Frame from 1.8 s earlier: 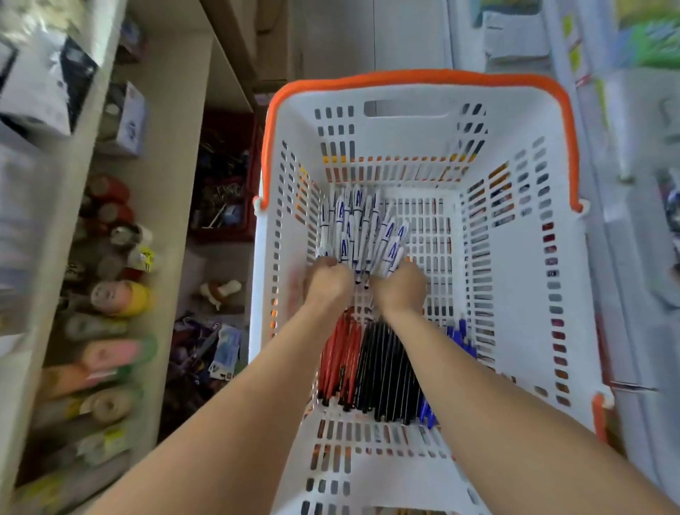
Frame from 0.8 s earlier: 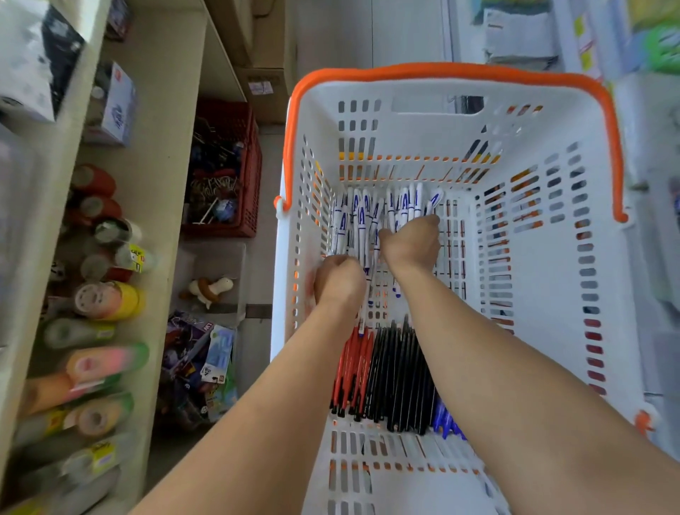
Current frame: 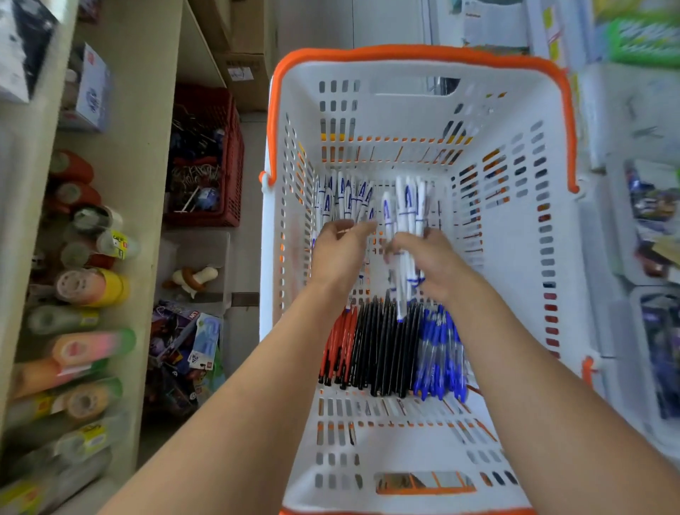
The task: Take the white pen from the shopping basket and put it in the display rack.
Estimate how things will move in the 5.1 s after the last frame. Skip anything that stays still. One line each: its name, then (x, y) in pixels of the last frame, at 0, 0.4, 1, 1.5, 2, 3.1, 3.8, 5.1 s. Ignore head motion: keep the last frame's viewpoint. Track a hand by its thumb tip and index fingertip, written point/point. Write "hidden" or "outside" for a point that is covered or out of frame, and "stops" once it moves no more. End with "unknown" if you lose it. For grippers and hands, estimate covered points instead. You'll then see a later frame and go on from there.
bunch of white pens: (406, 242) (385, 363) (370, 377) (382, 375) outside hidden hidden hidden
left hand: (375, 221)/(358, 224) (421, 308)/(420, 293) (391, 344)/(383, 316) (421, 361)/(399, 359) outside unknown
right hand: (379, 252)/(383, 243) (361, 383)/(369, 368) (321, 412)/(345, 366) (368, 400)/(360, 390) outside unknown

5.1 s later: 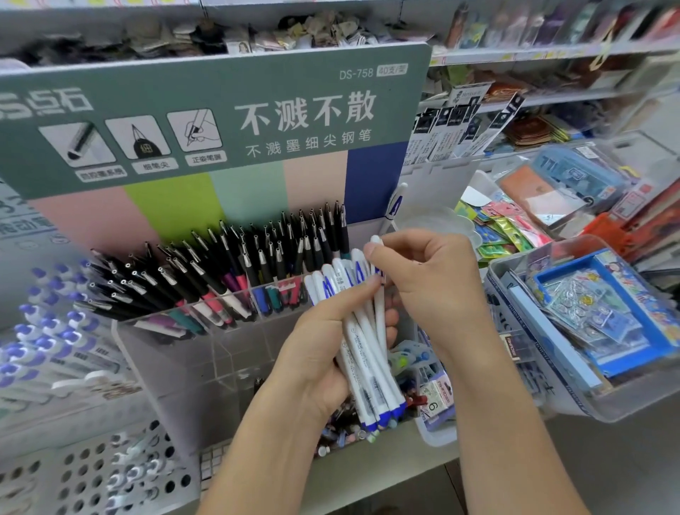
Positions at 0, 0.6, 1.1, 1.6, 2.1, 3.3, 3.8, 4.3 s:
bunch of white pens: (354, 340) (349, 339) (347, 342) (361, 342) (341, 346) (331, 341) (347, 343) (344, 354)
white pen with blue clip: (379, 303) (438, 195) (390, 234) (389, 240) (389, 240) hidden hidden hidden
white pen with blue clip: hidden hidden hidden hidden (436, 240) (390, 236) (395, 240) hidden
white pen with blue clip: hidden hidden hidden hidden hidden hidden (365, 333) (402, 261)
left hand: (387, 282)/(402, 290) (377, 298)/(378, 305) (372, 298)/(375, 302) (388, 302)/(395, 303) (371, 308)/(378, 312) (363, 292)/(361, 304) (379, 299)/(385, 306) (377, 304)/(391, 315)
right hand: (369, 246)/(367, 252) (469, 159)/(469, 163) (387, 210)/(410, 201) (387, 261)/(380, 273) (471, 190)/(460, 205) (370, 224)/(387, 224) (351, 264)/(348, 288) (431, 198)/(424, 210)

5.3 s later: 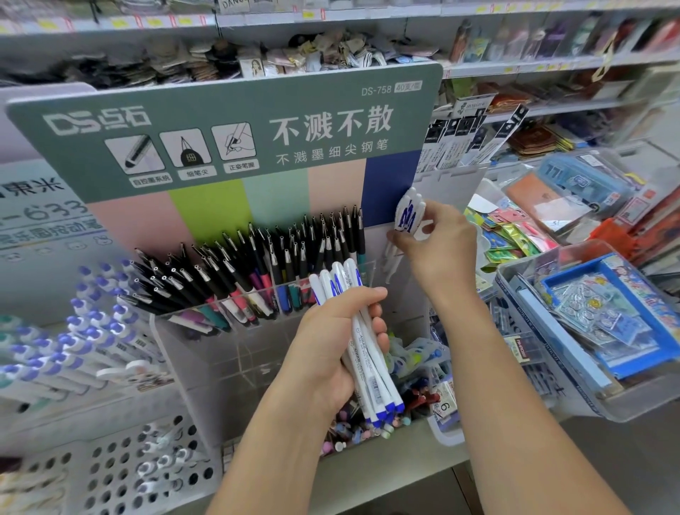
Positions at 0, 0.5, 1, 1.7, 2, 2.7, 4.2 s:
bunch of white pens: (359, 342) (363, 336) (364, 341) (342, 337) (344, 338) (359, 337) (350, 336)
white pen with blue clip: (399, 234) (376, 241) (376, 241) hidden hidden hidden hidden
white pen with blue clip: hidden hidden (384, 323) (381, 247) (376, 243) (391, 234) hidden
left hand: (389, 295)/(379, 297) (389, 290)/(387, 298) (399, 291)/(409, 301) (368, 283)/(356, 290) (368, 283)/(356, 292) (380, 287)/(374, 292) (364, 278)/(365, 288)
right hand: (392, 230)/(404, 212) (414, 216)/(434, 212) (375, 264)/(374, 269) (373, 215)/(367, 207) (376, 211)/(374, 195) (417, 196)/(418, 205) (402, 231)/(418, 192)

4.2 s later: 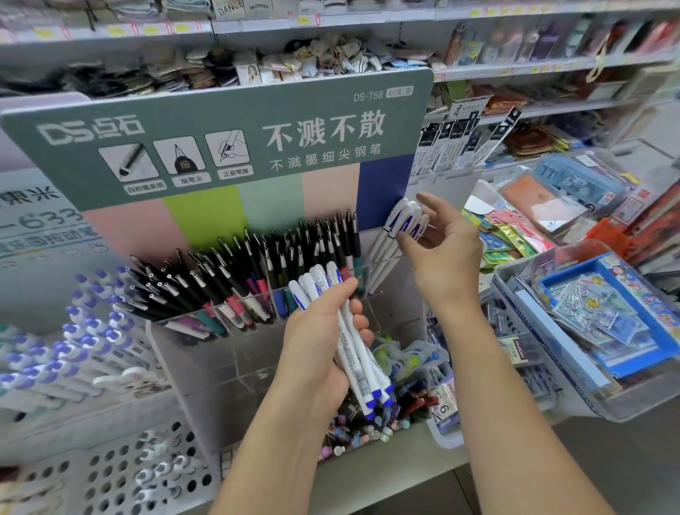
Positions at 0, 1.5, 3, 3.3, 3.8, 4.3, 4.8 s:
bunch of white pens: (346, 340) (343, 347) (355, 350) (341, 343) (339, 348) (346, 344) (358, 348)
white pen with blue clip: hidden hidden (359, 350) (435, 217) (384, 243) hidden hidden
left hand: (360, 282)/(360, 291) (367, 278)/(360, 292) (394, 294)/(384, 305) (353, 277)/(357, 297) (353, 280)/(353, 290) (365, 277)/(367, 287) (386, 284)/(397, 296)
right hand: (398, 234)/(412, 195) (499, 170)/(496, 184) (367, 278)/(372, 292) (497, 184)/(491, 197) (397, 215)/(401, 199) (389, 243)/(399, 196) (374, 267)/(374, 285)

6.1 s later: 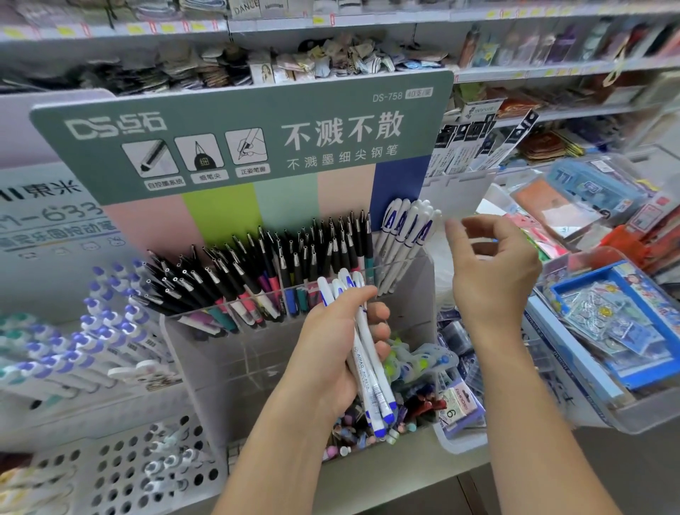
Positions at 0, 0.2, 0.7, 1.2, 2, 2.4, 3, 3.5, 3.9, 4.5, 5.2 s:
bunch of white pens: (360, 353) (368, 354) (366, 351) (350, 347) (354, 346) (362, 349) (348, 351) (346, 352) (355, 354) (358, 358) (350, 357)
white pen with blue clip: hidden hidden (392, 313) (446, 239) (407, 248) hidden hidden hidden hidden hidden hidden
white pen with blue clip: hidden hidden hidden hidden hidden hidden (446, 226) (375, 245) (375, 239) stops
white pen with blue clip: hidden hidden hidden hidden hidden hidden hidden hidden hidden (369, 348) (429, 228)
left hand: (379, 290)/(378, 293) (388, 290)/(396, 293) (380, 287)/(399, 297) (353, 285)/(366, 292) (360, 284)/(364, 290) (387, 280)/(393, 285) (359, 278)/(374, 293) (361, 279)/(368, 293) (369, 281)/(381, 291) (386, 293)/(389, 298) (363, 274)/(368, 302)
right hand: (453, 217)/(459, 225) (391, 252)/(390, 278) (397, 253)/(388, 270) (507, 181)/(492, 186) (424, 216)/(433, 207) (404, 238)/(402, 253) (485, 195)/(476, 193) (379, 225)/(381, 207) (400, 217)/(404, 206) (373, 278)/(366, 290) (484, 190)/(479, 200)

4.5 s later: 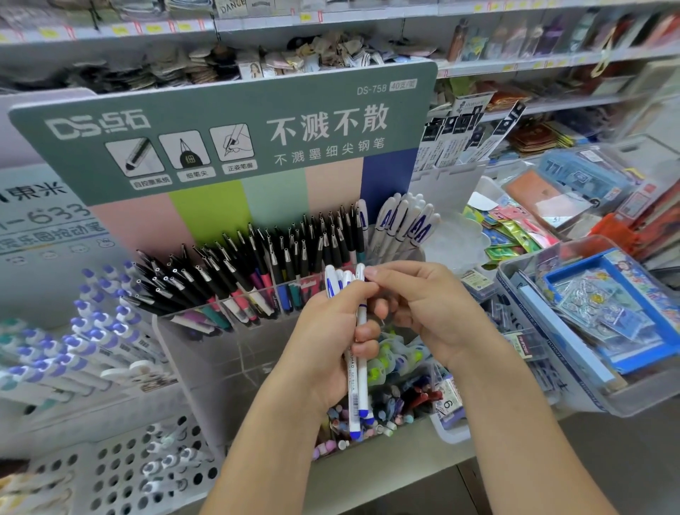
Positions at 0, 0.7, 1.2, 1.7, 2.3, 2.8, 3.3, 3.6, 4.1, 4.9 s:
bunch of white pens: (352, 350) (343, 349) (338, 348) (346, 340) (349, 342) (343, 334) (347, 321) (356, 326) (345, 328) (346, 315)
white pen with blue clip: (362, 340) (418, 220) (382, 237) hidden hidden hidden hidden hidden hidden hidden
white pen with blue clip: hidden hidden hidden hidden (392, 277) (386, 238) hidden hidden hidden hidden
white pen with blue clip: hidden hidden hidden hidden hidden hidden hidden (365, 310) (423, 248) (386, 238)
left hand: (377, 285)/(381, 290) (353, 267)/(359, 294) (334, 281)/(336, 298) (351, 264)/(373, 270) (355, 267)/(383, 295) (335, 277)/(341, 285) (347, 263)/(367, 261) (374, 272)/(393, 286) (352, 268)/(375, 292) (350, 274)/(367, 270)
right hand: (364, 271)/(357, 283) (470, 180)/(465, 190) (387, 202)/(386, 196) (393, 211)/(398, 196) (430, 226)/(422, 236) (400, 205)/(399, 195) (393, 218)/(405, 197) (374, 254)/(369, 271) (476, 203)/(463, 220) (393, 212)/(395, 203)

